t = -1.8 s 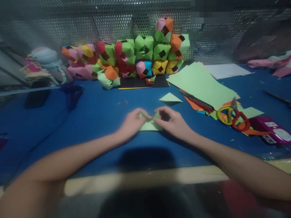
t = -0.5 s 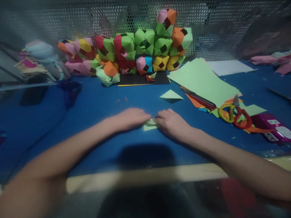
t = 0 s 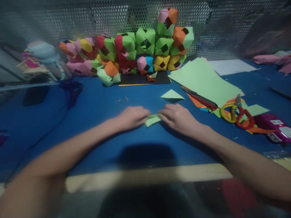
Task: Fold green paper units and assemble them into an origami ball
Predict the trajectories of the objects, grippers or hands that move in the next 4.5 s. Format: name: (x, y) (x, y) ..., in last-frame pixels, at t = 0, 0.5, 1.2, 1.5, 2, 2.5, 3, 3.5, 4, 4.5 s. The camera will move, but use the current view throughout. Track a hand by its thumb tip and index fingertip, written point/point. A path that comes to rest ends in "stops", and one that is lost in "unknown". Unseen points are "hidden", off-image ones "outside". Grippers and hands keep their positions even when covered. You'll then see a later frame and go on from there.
light green origami paper square: (153, 120) (155, 114) (154, 120) (153, 124) (155, 124) (152, 111) (152, 117) (154, 117) (155, 116) (151, 120)
left hand: (147, 118)/(148, 118) (147, 116)/(148, 115) (148, 117)/(150, 116) (146, 118)/(151, 119) (146, 121)/(147, 126) (145, 106)/(142, 99) (150, 118)/(152, 110) (149, 119)/(153, 112) (151, 118)/(152, 111) (146, 115)/(152, 110)
right hand: (160, 116)/(159, 116) (160, 117)/(155, 107) (159, 120)/(156, 119) (160, 121)/(155, 122) (163, 122)/(166, 126) (160, 114)/(167, 120) (155, 119)/(155, 119) (158, 117)/(157, 116) (160, 113)/(160, 115) (158, 116)/(156, 118)

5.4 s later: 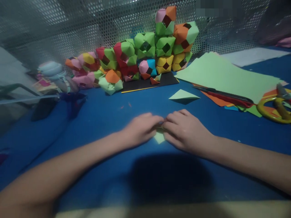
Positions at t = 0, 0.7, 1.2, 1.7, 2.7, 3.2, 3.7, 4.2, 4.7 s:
light green origami paper square: (159, 134) (161, 132) (161, 122) (161, 127) (159, 132) (157, 132) (159, 115) (160, 120) (160, 121)
left hand: (155, 128)/(163, 125) (157, 128)/(163, 124) (153, 123)/(152, 115) (151, 126)/(154, 123) (150, 126)/(154, 124) (148, 126)/(151, 126) (149, 106)/(144, 99) (157, 123)/(158, 112) (154, 123)/(156, 113)
right hand: (165, 129)/(164, 129) (166, 127)/(168, 131) (169, 120)/(164, 104) (168, 126)/(158, 110) (173, 129)/(166, 130) (172, 130)/(166, 130) (172, 119)/(174, 122) (167, 122)/(162, 115) (171, 120)/(164, 112)

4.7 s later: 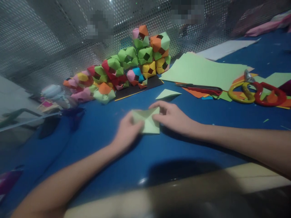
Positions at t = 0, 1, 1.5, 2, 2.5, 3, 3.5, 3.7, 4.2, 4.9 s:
light green origami paper square: (148, 121) (147, 123) (150, 124) (150, 125) (149, 125) (149, 124) (146, 121) (148, 123) (151, 126) (150, 128)
left hand: (143, 123)/(144, 114) (144, 116)/(148, 114) (146, 119)/(149, 121) (147, 120)/(149, 121) (147, 118)/(148, 120) (148, 120)/(148, 119) (144, 118)/(144, 120) (148, 120)/(147, 123) (151, 120)/(149, 125) (150, 122)/(150, 125)
right hand: (155, 118)/(149, 112) (149, 112)/(149, 114) (147, 115)/(150, 118) (148, 114)/(150, 118) (150, 118)/(149, 119) (152, 116)/(150, 118) (152, 111)/(152, 112) (148, 119)/(150, 119) (150, 118)/(153, 122) (152, 120)/(149, 124)

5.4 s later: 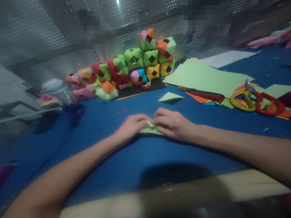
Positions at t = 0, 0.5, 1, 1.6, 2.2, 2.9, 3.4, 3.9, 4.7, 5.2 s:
left hand: (150, 123)/(153, 124) (153, 123)/(150, 129) (150, 123)/(152, 125) (151, 120)/(152, 122) (152, 120)/(151, 121) (148, 114)/(152, 120) (150, 119)/(153, 122) (150, 120)/(152, 122) (149, 117)/(152, 120) (150, 120)/(152, 122)
right hand: (156, 125)/(152, 126) (155, 120)/(154, 122) (158, 123)/(154, 127) (159, 123)/(151, 126) (157, 123)/(152, 124) (158, 120)/(155, 122) (157, 119)/(153, 122) (158, 117)/(151, 121) (155, 117)/(154, 121) (155, 117)/(154, 122)

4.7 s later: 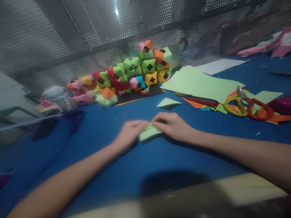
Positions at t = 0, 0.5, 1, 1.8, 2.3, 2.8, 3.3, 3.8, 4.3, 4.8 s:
light green origami paper square: (150, 131) (150, 132) (150, 136) (150, 139) (151, 133) (151, 134) (149, 132) (149, 128) (151, 131) (151, 132)
left hand: (148, 123)/(151, 126) (149, 126)/(151, 127) (149, 129)/(150, 131) (149, 131)/(149, 134) (148, 127)/(151, 126) (150, 128)/(151, 130) (147, 126)/(148, 129) (144, 126)/(142, 126) (146, 128)/(144, 127) (146, 128)/(146, 127)
right hand: (154, 123)/(153, 127) (154, 123)/(153, 127) (153, 125)/(151, 129) (151, 129)/(152, 131) (153, 125)/(153, 127) (152, 127)/(151, 128) (152, 125)/(151, 126) (151, 126)/(151, 121) (154, 124)/(155, 127) (156, 124)/(153, 128)

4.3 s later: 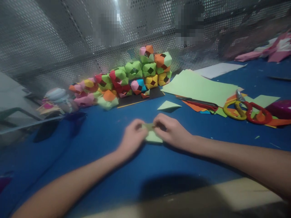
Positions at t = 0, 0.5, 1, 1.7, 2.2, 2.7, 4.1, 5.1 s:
left hand: (147, 131)/(146, 130) (148, 131)/(147, 130) (149, 130)/(147, 130) (150, 132)/(148, 130) (152, 129)/(150, 131) (149, 127)/(150, 130) (151, 127)/(152, 130) (148, 126)/(150, 127)

